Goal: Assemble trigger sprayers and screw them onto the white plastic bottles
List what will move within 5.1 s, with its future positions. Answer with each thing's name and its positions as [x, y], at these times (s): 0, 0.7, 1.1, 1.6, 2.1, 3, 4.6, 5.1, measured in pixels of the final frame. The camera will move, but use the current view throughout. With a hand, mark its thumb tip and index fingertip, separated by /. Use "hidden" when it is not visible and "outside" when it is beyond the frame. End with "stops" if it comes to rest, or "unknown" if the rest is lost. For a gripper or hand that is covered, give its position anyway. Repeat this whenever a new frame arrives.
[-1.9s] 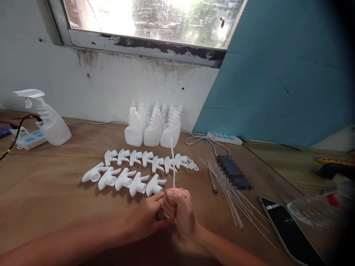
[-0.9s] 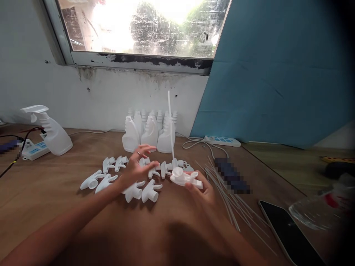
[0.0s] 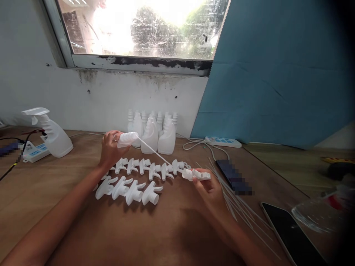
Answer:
white trigger sprayer: [196, 175] [281, 138] [216, 142] [169, 163] [161, 190] [168, 193] hidden [56, 115]
thin white dip tube: [158, 154] [197, 154] [194, 178] hidden hidden hidden hidden hidden
white plastic bottle: [123, 140] [122, 169] [152, 198] [167, 211] [164, 238] [158, 233] [73, 190] [67, 141]
left hand: [128, 145]/[123, 134] [120, 179]/[118, 165] [152, 218]/[147, 188] [172, 219]/[161, 195] [150, 229]/[153, 171] [162, 194]/[141, 193] [78, 213]/[74, 209] [73, 155]/[62, 158]
right hand: [193, 178]/[194, 172] [265, 146]/[276, 143] [213, 161]/[214, 139] [167, 177]/[171, 166] [161, 219]/[162, 186] [158, 221]/[168, 199] [158, 232]/[151, 210] [156, 232]/[149, 236]

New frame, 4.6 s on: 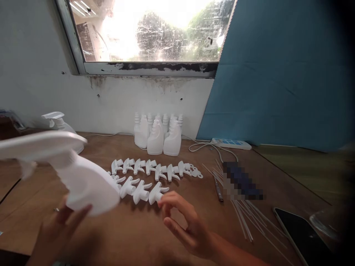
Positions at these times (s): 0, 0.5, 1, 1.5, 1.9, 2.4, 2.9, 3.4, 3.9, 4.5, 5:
white trigger sprayer: [44, 148] [80, 119] [85, 122] [90, 125] stops
white plastic bottle: [90, 185] [83, 141] stops
white trigger sprayer: [158, 193] [158, 193] [158, 193] [158, 193] [158, 193] [163, 195] [176, 204] [171, 204] [171, 204] [168, 205] [168, 186]
small white ring gasket: hidden hidden hidden hidden hidden [198, 177] [191, 178] [175, 200] [174, 201] hidden hidden
left hand: [90, 208]/[87, 205] [85, 155]/[76, 158] unknown
right hand: [166, 229]/[158, 208] [163, 231]/[157, 234] [169, 217]/[165, 221] [196, 179]/[193, 180] [202, 177]/[197, 171] [202, 177]/[200, 180] [196, 181]/[193, 182] [181, 202]/[175, 203] [181, 206]/[174, 206] [179, 209]/[172, 201] [179, 187]/[174, 198]

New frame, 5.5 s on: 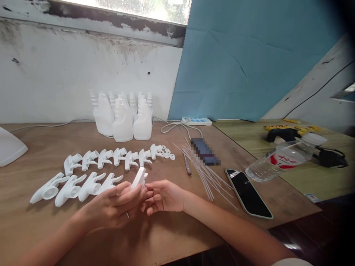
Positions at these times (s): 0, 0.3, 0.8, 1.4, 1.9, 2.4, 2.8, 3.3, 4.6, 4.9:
white trigger sprayer: [139, 179] [136, 177] [133, 176] [122, 172] [123, 174] [124, 179] [125, 175] [135, 190] [142, 197] [142, 197]
small screwdriver: [187, 164] [187, 164] [187, 164] [178, 168] [165, 174] [155, 186] [149, 195] [178, 161] [180, 163] [180, 163]
left hand: [134, 203]/[143, 200] [131, 197]/[143, 194] [130, 181]/[126, 177] [127, 177]/[126, 170] [124, 176]/[128, 166] [124, 179]/[131, 169] [121, 181]/[132, 170] [134, 194]/[137, 184] [142, 202]/[143, 196] [142, 202]/[143, 197]
right hand: [147, 184]/[140, 196] [145, 185]/[143, 192] [155, 171]/[157, 176] [186, 161]/[185, 157] [164, 173]/[162, 182] [152, 186]/[148, 190] [146, 194]/[144, 200] [170, 157]/[169, 163] [193, 162]/[192, 164] [197, 151]/[199, 155]

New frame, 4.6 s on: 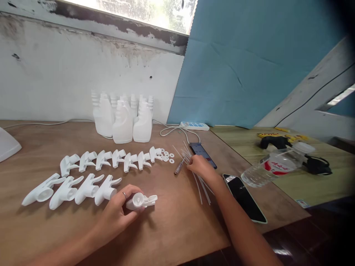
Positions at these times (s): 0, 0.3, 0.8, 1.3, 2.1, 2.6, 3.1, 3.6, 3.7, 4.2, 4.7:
white trigger sprayer: [141, 200] [140, 201] [141, 200] [137, 201] [134, 204] [141, 201] [152, 176] [184, 148] [186, 147] [186, 152] [184, 146]
white plastic bottle: [123, 126] [123, 126] [123, 126] [123, 126] [123, 126] [123, 126] [123, 126] [123, 126] [124, 126] [95, 116] [116, 130]
thin white dip tube: hidden hidden [156, 140] [147, 146] [126, 163] [134, 159] [113, 131] [155, 117] [157, 116] [147, 129] [158, 141]
left hand: [141, 205]/[143, 200] [141, 206]/[142, 200] [143, 204]/[143, 200] [143, 204]/[143, 201] [143, 206]/[138, 207] [143, 206]/[143, 197] [154, 186]/[151, 171] [121, 130]/[116, 122] [122, 132]/[116, 125] [91, 123]/[82, 113] [104, 132]/[108, 121]
right hand: [191, 166]/[191, 168] [196, 155]/[197, 159] [145, 167]/[145, 165] [141, 173]/[150, 182] [130, 196]/[141, 201] [137, 176]/[132, 179] [155, 185]/[150, 174] [181, 152]/[186, 147] [183, 151]/[186, 144] [183, 158]/[181, 149] [182, 151]/[181, 143]

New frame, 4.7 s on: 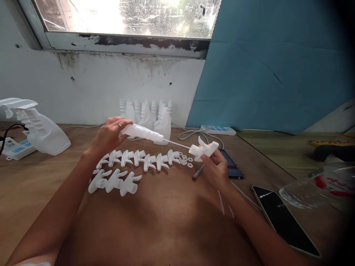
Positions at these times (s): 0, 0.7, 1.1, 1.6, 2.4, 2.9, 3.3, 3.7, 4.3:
white trigger sprayer: [204, 149] [185, 129] [169, 136] [169, 144] [165, 150] [164, 156] [164, 152] stops
white plastic bottle: [139, 132] [173, 177] [166, 177] [160, 180] [156, 185] [156, 187] stops
left hand: [129, 133]/[133, 124] [167, 185]/[164, 168] [162, 186]/[157, 170] [165, 140]/[163, 133] [158, 148]/[154, 147] [158, 153]/[154, 153] [157, 149]/[149, 152] [156, 148]/[148, 152] [157, 150]/[143, 153]
right hand: [201, 154]/[201, 146] [203, 127]/[178, 135] [176, 143]/[165, 146] [167, 155]/[157, 155] [157, 164]/[152, 172] [157, 170]/[153, 178] [155, 165]/[152, 176] [152, 162]/[150, 173] [159, 164]/[150, 175]

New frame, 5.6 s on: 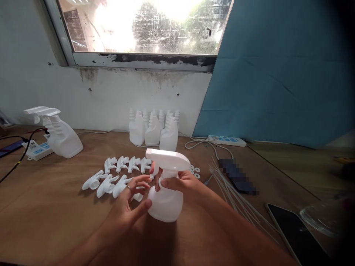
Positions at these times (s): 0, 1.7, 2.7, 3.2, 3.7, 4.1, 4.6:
white trigger sprayer: [168, 161] [63, 117] stops
white plastic bottle: [165, 201] [80, 144] stops
white trigger sprayer: [137, 194] [137, 194] [170, 199] [167, 197] stops
small white ring gasket: hidden [197, 175] [193, 179] [171, 196] [168, 195] stops
left hand: [151, 197]/[151, 178] [78, 153]/[69, 156] [165, 207]/[169, 199] [168, 205]/[169, 193] [165, 205]/[168, 201] stops
right hand: [160, 182]/[156, 178] [201, 174]/[196, 173] [194, 179]/[191, 182] [177, 199]/[170, 200] [173, 203]/[166, 200] stops

